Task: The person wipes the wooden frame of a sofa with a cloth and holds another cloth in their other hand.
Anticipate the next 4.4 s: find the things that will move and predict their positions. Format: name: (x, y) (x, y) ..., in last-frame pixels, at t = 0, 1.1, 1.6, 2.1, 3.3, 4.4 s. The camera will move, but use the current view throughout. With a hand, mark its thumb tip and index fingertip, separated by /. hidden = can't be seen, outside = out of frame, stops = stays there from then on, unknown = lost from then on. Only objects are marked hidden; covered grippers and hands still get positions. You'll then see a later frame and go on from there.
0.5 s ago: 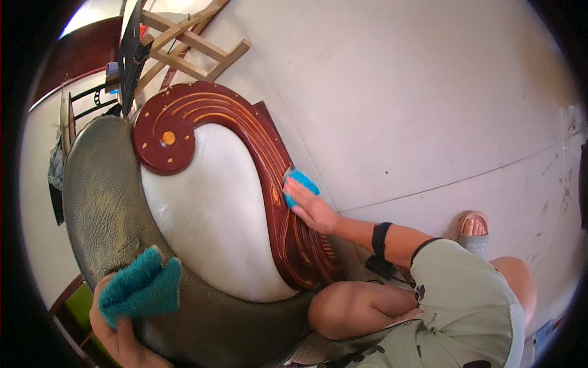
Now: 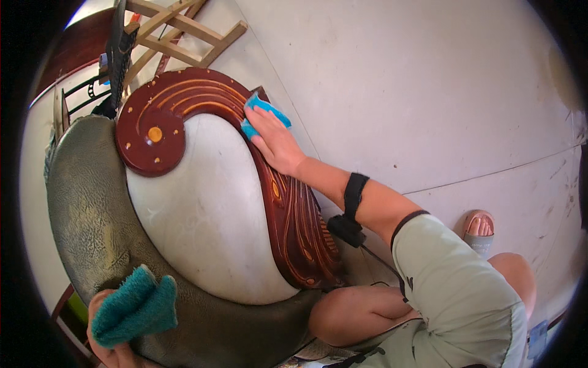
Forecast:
turquoise cleaning cloth: (265, 114) (284, 148) (168, 96) (250, 114) (406, 193) (362, 304)
folded turquoise cloth: (136, 307) (146, 304) (141, 308) (142, 317) (148, 242) (217, 278)
left hand: (109, 330)/(102, 297) (120, 329)/(119, 305) (137, 334)/(123, 303) (140, 325)/(128, 307) (133, 267)/(131, 235) (193, 297)/(195, 285)
right hand: (255, 139)/(250, 112) (277, 162)/(272, 137) (165, 121)/(152, 94) (248, 80)/(238, 90) (431, 135)/(389, 156) (369, 284)/(357, 286)

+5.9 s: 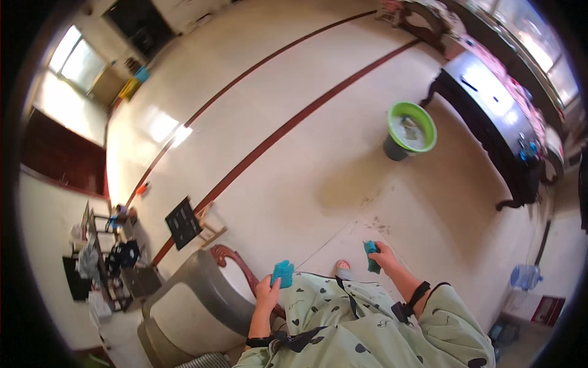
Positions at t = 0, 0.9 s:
turquoise cleaning cloth: (372, 257) (403, 194)
folded turquoise cloth: (283, 274) (297, 145)
left hand: (278, 277)/(276, 275) (296, 147)/(294, 153)
right hand: (369, 255)/(369, 245) (399, 187)/(401, 183)

